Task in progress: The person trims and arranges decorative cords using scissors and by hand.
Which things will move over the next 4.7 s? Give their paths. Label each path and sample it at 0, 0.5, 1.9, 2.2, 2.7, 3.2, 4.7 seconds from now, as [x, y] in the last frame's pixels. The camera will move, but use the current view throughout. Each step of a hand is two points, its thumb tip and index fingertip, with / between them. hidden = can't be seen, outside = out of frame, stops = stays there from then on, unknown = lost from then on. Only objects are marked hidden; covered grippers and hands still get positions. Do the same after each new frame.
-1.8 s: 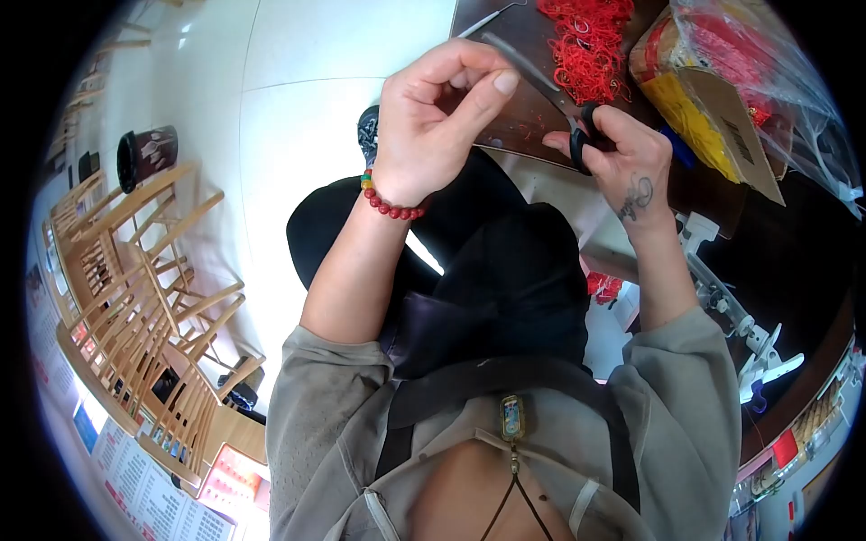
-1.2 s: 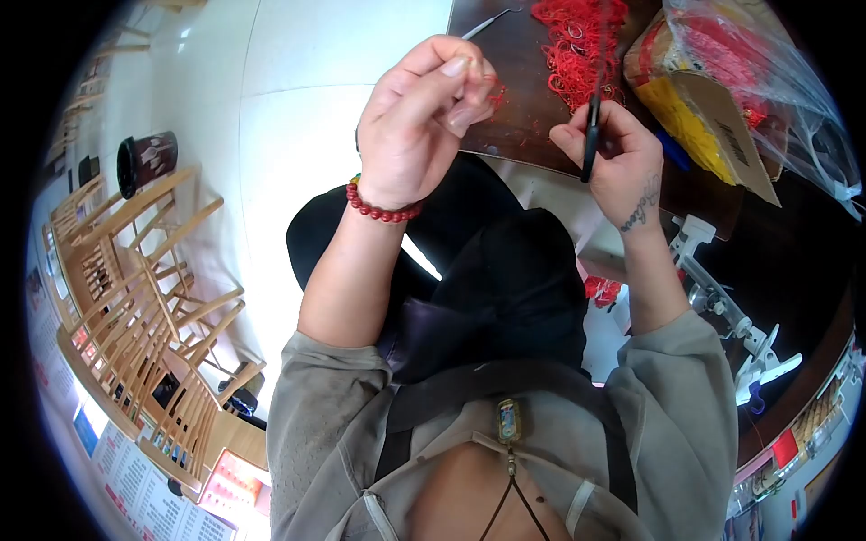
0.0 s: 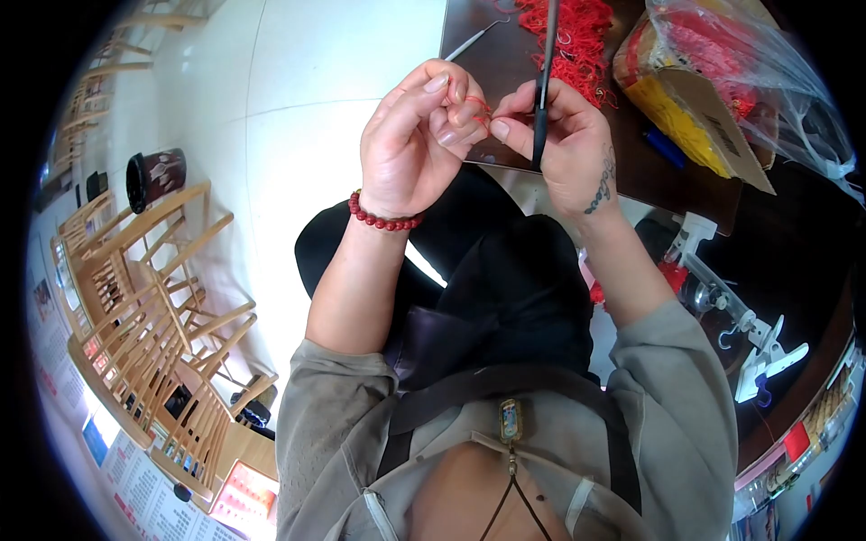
black-handled scissors: [545, 70] [547, 77] [541, 123] [543, 125] [546, 120] [543, 119] [565, 70]
red cord loop with gold beads: [482, 114] [491, 126] [467, 108] [466, 110] [454, 114] [451, 118] [484, 103]
left hand: [428, 80]/[448, 96] [450, 83]/[477, 100] [492, 110]/[501, 100] [494, 109]/[502, 104] [489, 110]/[498, 101] [491, 110]/[496, 104] [437, 78]/[486, 60]
right hand: [498, 124]/[509, 105] [507, 136]/[513, 112] [537, 167]/[578, 146] [542, 168]/[583, 147] [548, 152]/[582, 132] [545, 149]/[582, 135] [505, 114]/[521, 101]

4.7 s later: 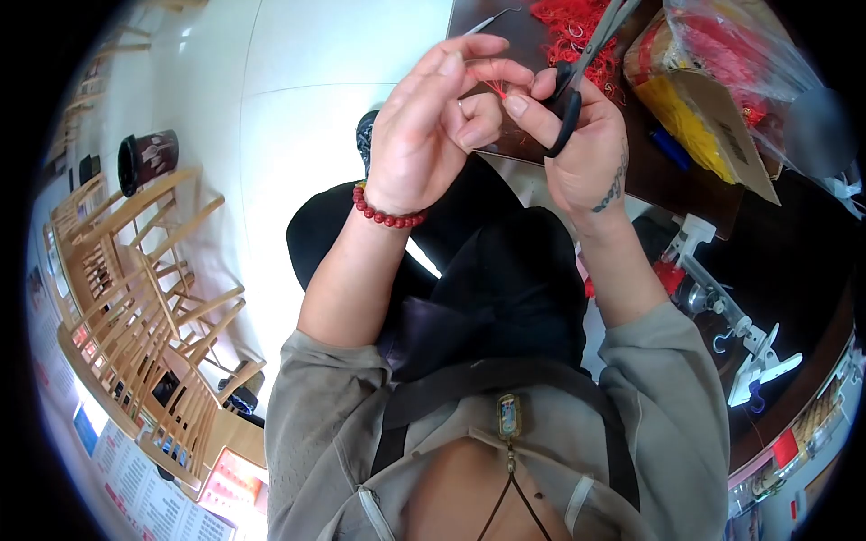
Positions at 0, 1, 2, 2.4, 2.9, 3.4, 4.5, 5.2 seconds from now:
black-handled scissors: [583, 62] [603, 74] [602, 83] [603, 83] [586, 72] [581, 70] [577, 68] [552, 127]
red cord loop with gold beads: [497, 89] [521, 103] [526, 102] [526, 101] [520, 102] stops
left hand: [450, 60]/[501, 45] [501, 106]/[507, 97] [515, 109]/[512, 100] [507, 114]/[509, 102] [510, 108]/[516, 106] [510, 108]/[512, 107] [502, 105]/[514, 105] [498, 113]/[510, 99]
right hand: [517, 103]/[534, 90] [533, 114]/[553, 95] [535, 119]/[552, 100] [536, 109]/[554, 96] [531, 108]/[550, 95] [528, 108]/[549, 99] [526, 107]/[544, 92] [538, 167]/[585, 152]

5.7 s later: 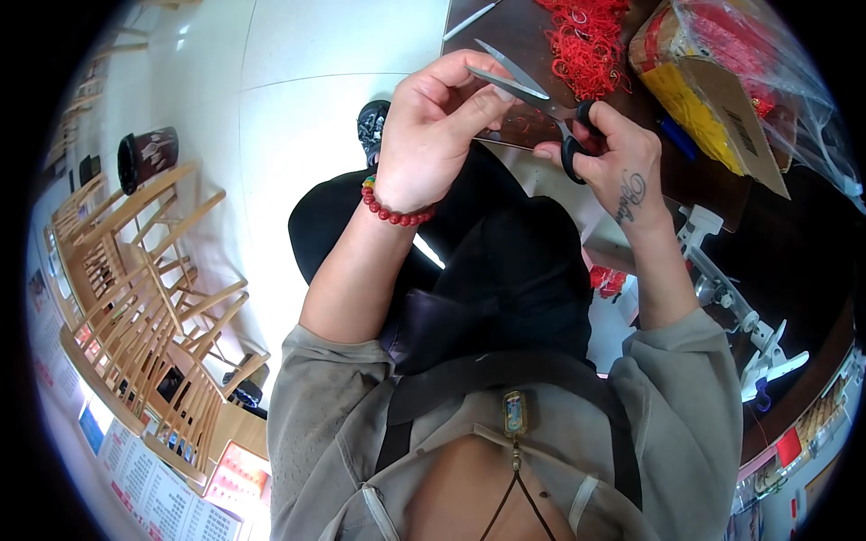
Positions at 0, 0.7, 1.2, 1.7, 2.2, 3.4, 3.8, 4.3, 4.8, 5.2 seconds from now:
black-handled scissors: [558, 111] [615, 75] [617, 74] [616, 96] [606, 81] [577, 72] [587, 68] [565, 84] [565, 109] [556, 112]
red cord loop with gold beads: [530, 90] [543, 94] [537, 106] [537, 108] [533, 105] [527, 106] [529, 106] [530, 101] [523, 89] [528, 92]
left hand: [503, 92]/[513, 84] [528, 99]/[536, 92] [522, 110]/[518, 73] [518, 116]/[509, 75] [520, 113]/[506, 75] [514, 118]/[506, 83] [511, 118]/[514, 93] [515, 114]/[518, 103] [504, 93]/[521, 89] [505, 99]/[523, 85]
right hand: [544, 148]/[591, 141] [555, 109]/[561, 84] [554, 108]/[565, 93] [549, 116]/[571, 96] [546, 118]/[564, 109] [538, 114]/[554, 105] [544, 109]/[558, 99] [539, 113]/[557, 99] [522, 158]/[572, 129] [534, 150]/[581, 125]

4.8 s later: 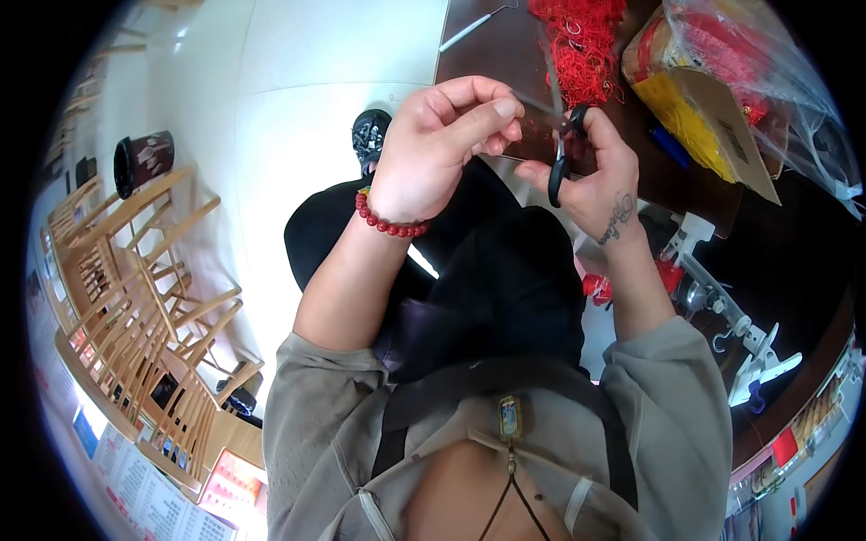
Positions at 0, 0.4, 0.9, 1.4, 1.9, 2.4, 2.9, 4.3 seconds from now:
black-handled scissors: [559, 122] [549, 124] [548, 121] [550, 117] [548, 119] [580, 104] [594, 74] hidden
right hand: [516, 170]/[566, 141] [528, 162]/[574, 137] [534, 155]/[580, 138] [534, 157]/[578, 127] [531, 162]/[576, 136] [534, 149]/[565, 131] [572, 122]/[589, 100] [525, 113]/[525, 98]

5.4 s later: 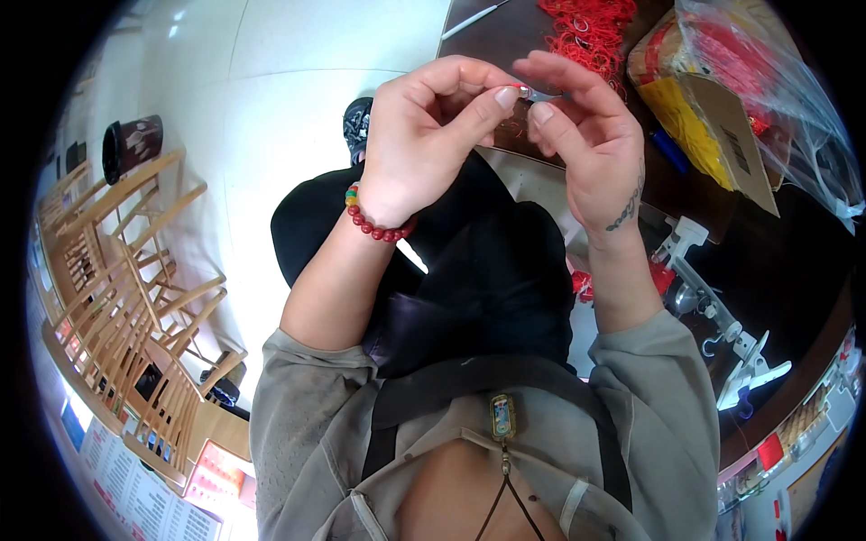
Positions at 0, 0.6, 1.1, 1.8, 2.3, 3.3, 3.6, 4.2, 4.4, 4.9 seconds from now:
red cord loop with gold beads: [521, 92] [518, 108] [519, 109] [583, 167] [621, 312] [664, 306] hidden hidden hidden hidden
red cord loop with gold beads: hidden hidden hidden hidden hidden hidden hidden [619, 98] [615, 80] [650, 47]
left hand: [508, 96]/[513, 90] [497, 89]/[516, 99] [499, 94]/[518, 104] [491, 67]/[568, 155] [611, 315]/[609, 309] [642, 295]/[647, 282] [622, 280]/[626, 270] [544, 118]/[564, 94] [520, 121]/[546, 100] [493, 109]/[522, 94]
right hand: [540, 98]/[536, 68] [543, 110]/[528, 102] [549, 109]/[533, 103] [626, 169]/[609, 164] [638, 323]/[631, 316] [660, 315]/[671, 313] [658, 315]/[671, 311] [627, 111]/[630, 103] [619, 88]/[621, 86] [659, 54]/[666, 51]

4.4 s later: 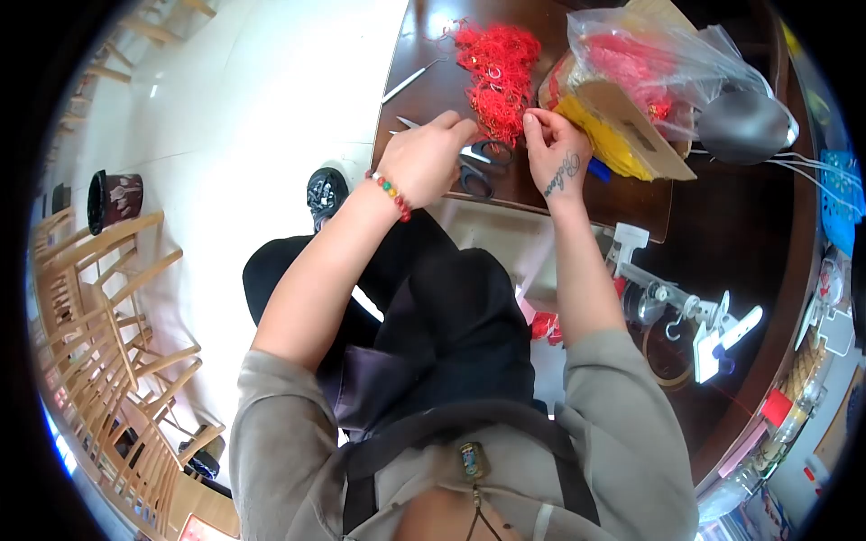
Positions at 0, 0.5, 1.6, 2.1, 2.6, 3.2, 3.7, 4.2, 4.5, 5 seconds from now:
red cord loop with gold beads: [524, 111] [536, 69] [511, 104] [501, 123] [549, 94] [507, 98] [546, 107] [524, 113] [526, 121] [529, 111]
left hand: [446, 160]/[465, 139] [422, 154]/[444, 137] [497, 142]/[506, 132] [483, 123]/[495, 125] [470, 115]/[484, 89] [503, 122]/[511, 111] [502, 119]/[511, 104] [501, 112]/[504, 103] [483, 96]/[488, 91] [499, 113]/[510, 101]
right hand: [527, 117]/[531, 115] [543, 73]/[550, 68] [544, 85]/[541, 81] [525, 103]/[527, 93] [627, 96]/[629, 70] [556, 85]/[550, 64] [593, 98]/[591, 80] [552, 93]/[547, 80] [551, 107]/[547, 94] [571, 88]/[545, 71]

